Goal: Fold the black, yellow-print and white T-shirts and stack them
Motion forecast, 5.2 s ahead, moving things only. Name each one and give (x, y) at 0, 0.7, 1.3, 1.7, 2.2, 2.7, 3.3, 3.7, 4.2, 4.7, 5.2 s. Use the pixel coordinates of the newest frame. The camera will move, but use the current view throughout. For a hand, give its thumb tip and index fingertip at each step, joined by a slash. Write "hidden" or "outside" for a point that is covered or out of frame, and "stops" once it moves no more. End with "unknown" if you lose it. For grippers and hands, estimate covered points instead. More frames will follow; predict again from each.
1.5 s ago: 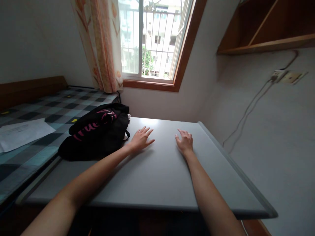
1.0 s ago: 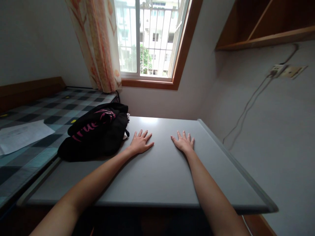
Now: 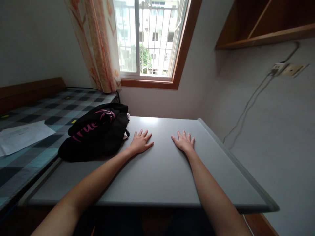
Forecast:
black T-shirt with pink lettering: (96, 132) (96, 132) (96, 132) (96, 132) (96, 132) (98, 123) (165, 141) (164, 142) (176, 148) (175, 155) (178, 149)

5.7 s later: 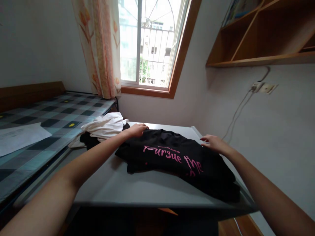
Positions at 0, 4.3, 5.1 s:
black T-shirt with pink lettering: (176, 159) (185, 173) (179, 168)
left hand: (143, 135)/(149, 129) (148, 134)/(143, 130) unknown

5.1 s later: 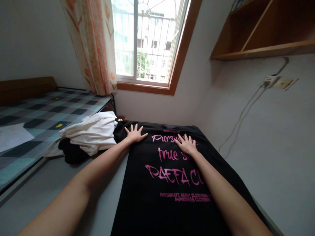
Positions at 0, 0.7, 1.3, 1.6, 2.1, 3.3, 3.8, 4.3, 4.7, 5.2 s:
black T-shirt with pink lettering: (180, 177) (178, 171) (179, 175) (178, 178) (177, 171) (173, 162) (172, 171) (172, 169) (177, 175) (176, 178)
right hand: (175, 140)/(179, 134) (175, 136)/(178, 132) (201, 163)/(202, 154) (206, 178)/(203, 167) (197, 157)/(196, 149) (209, 155)/(210, 153) (213, 171)/(217, 175) (188, 155)/(189, 148) (196, 165)/(197, 155) (190, 155)/(191, 152)

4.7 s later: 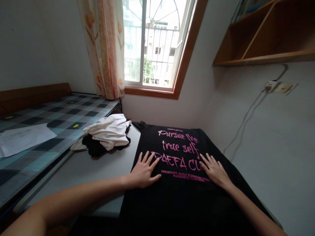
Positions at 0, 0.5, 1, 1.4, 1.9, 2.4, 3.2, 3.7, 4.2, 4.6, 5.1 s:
black T-shirt with pink lettering: (182, 170) (182, 173) (182, 173) (182, 173) (182, 172) (187, 178) stops
white T-shirt: (109, 130) (109, 130) (109, 130) (109, 130) (109, 130) (109, 130) (118, 132) (126, 133) (120, 135) (115, 120) (160, 118)
left hand: (161, 176)/(160, 159) (154, 147)/(153, 139) (155, 147)/(151, 138) (150, 144)/(149, 138) (133, 126)/(134, 127) (131, 127)/(132, 129) unknown
right hand: (200, 163)/(201, 154) (195, 153)/(195, 151) (177, 140)/(180, 137) (177, 143)/(181, 139) (182, 140)/(183, 137) (181, 141)/(181, 139) (177, 143)/(177, 140) (168, 137)/(168, 130) (132, 157)/(133, 136) (136, 117)/(133, 116) (199, 93)/(199, 87)

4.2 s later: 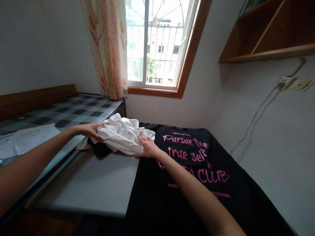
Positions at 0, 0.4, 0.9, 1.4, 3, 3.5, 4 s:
white T-shirt: (124, 135) (119, 121) (166, 119) (169, 138) (181, 151) (182, 142) (189, 147)
left hand: (102, 140)/(109, 127) (99, 101)/(94, 98) (138, 88)/(140, 75) (143, 108)/(137, 114) (139, 165)/(148, 144) (148, 138)/(146, 139) (148, 138)/(150, 134)
right hand: (136, 157)/(136, 136) (140, 117)/(137, 116) (206, 93)/(205, 85) (202, 131)/(201, 131) (197, 150)/(193, 141) (200, 134)/(201, 134) (212, 143)/(207, 139)

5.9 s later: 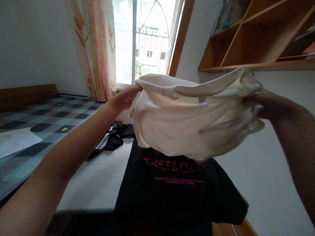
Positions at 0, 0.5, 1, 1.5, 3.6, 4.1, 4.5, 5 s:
white T-shirt: (190, 118) (177, 169) (166, 172) (166, 175) (171, 169) (172, 170) (172, 167) (165, 165)

